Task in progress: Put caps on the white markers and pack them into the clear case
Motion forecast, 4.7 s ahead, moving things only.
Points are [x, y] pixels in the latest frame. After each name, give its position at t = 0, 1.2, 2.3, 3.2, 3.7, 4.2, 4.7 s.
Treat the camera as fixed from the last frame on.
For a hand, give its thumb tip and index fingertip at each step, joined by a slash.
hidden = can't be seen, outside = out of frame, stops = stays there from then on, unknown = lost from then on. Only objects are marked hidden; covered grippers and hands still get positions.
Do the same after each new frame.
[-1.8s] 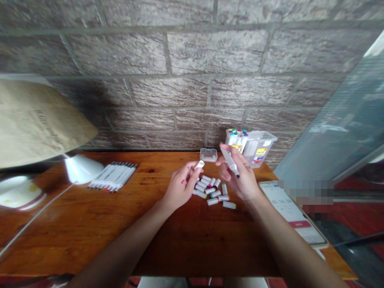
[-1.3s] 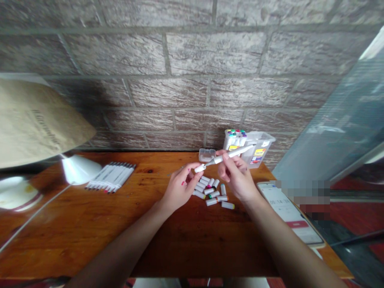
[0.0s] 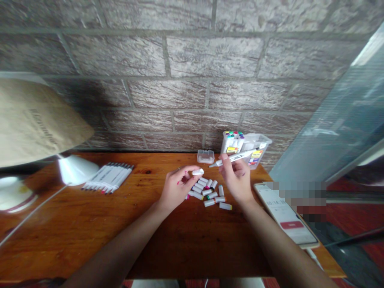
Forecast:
white dual-tip marker: [235, 158] [215, 165] [218, 166] [224, 165] [226, 166] stops
right hand: [223, 155]/[219, 161] [215, 159]/[209, 164] [217, 161]/[212, 163] [220, 167]/[214, 165] [220, 167]/[216, 167] stops

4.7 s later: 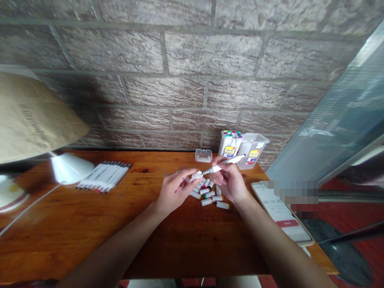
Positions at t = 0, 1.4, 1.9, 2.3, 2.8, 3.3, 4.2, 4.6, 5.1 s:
white dual-tip marker: [225, 164] [218, 166] [218, 168] [222, 167] [226, 166] [227, 164] stops

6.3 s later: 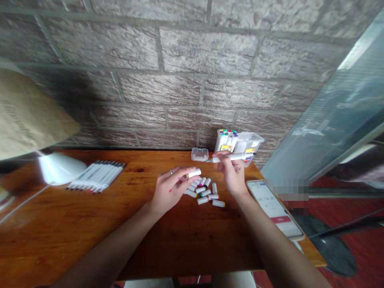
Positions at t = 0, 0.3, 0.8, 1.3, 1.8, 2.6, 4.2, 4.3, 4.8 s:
white dual-tip marker: [228, 158] [229, 158] [228, 159] [228, 158] [227, 157] [208, 168] [221, 159] stops
right hand: [220, 156]/[213, 159] [221, 155]/[215, 157] [218, 157]/[212, 159] [218, 155]/[212, 157] [220, 151]/[214, 157] [198, 171]/[208, 184] [218, 149]/[212, 160] [217, 150]/[212, 160] [215, 153]/[211, 160]

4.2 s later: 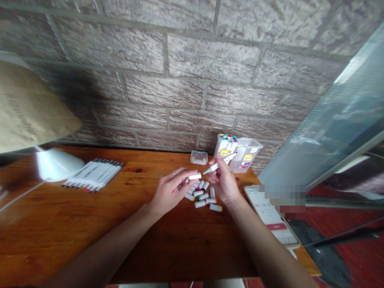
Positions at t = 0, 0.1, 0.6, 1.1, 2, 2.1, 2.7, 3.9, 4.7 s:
white dual-tip marker: [220, 163] [219, 164] [219, 165] [214, 184] [202, 202] [202, 201] [218, 166] stops
left hand: [195, 182]/[199, 175] [194, 182]/[199, 175] [194, 182]/[195, 174] [192, 179]/[193, 173] [193, 181]/[193, 179] [193, 181]/[193, 178] [191, 179]/[193, 174] [196, 187]/[197, 178] [191, 182]/[191, 172]
right hand: [218, 154]/[211, 164] [217, 154]/[210, 164] [214, 157]/[210, 164] [200, 182]/[208, 196] [190, 222]/[187, 221] [190, 223]/[186, 221] [220, 155]/[212, 168] [226, 152]/[213, 163] [220, 168]/[215, 150]

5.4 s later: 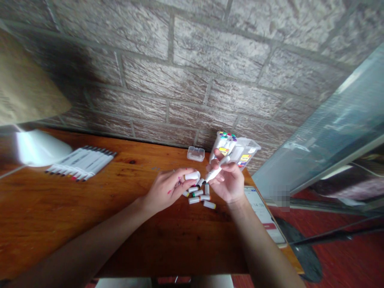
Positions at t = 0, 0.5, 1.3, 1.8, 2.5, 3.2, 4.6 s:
right hand: [222, 167]/[219, 152] [223, 161]/[222, 157] [223, 166]/[224, 158] [224, 168]/[225, 159] [223, 165]/[225, 162] stops

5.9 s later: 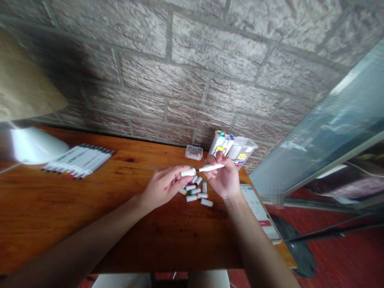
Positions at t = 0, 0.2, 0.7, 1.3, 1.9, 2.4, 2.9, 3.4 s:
left hand: [189, 179]/[191, 171] [189, 179]/[192, 171] [189, 179]/[191, 170] [188, 178]/[192, 171] [187, 176]/[190, 170] [186, 176]/[191, 171] [190, 173]/[189, 190] [189, 167]/[189, 188]
right hand: [218, 160]/[220, 161] [217, 160]/[218, 162] [216, 159]/[218, 160] [217, 159]/[219, 161] [217, 159]/[218, 159] [218, 159]/[220, 161] [207, 163]/[206, 167] [220, 152]/[215, 148]

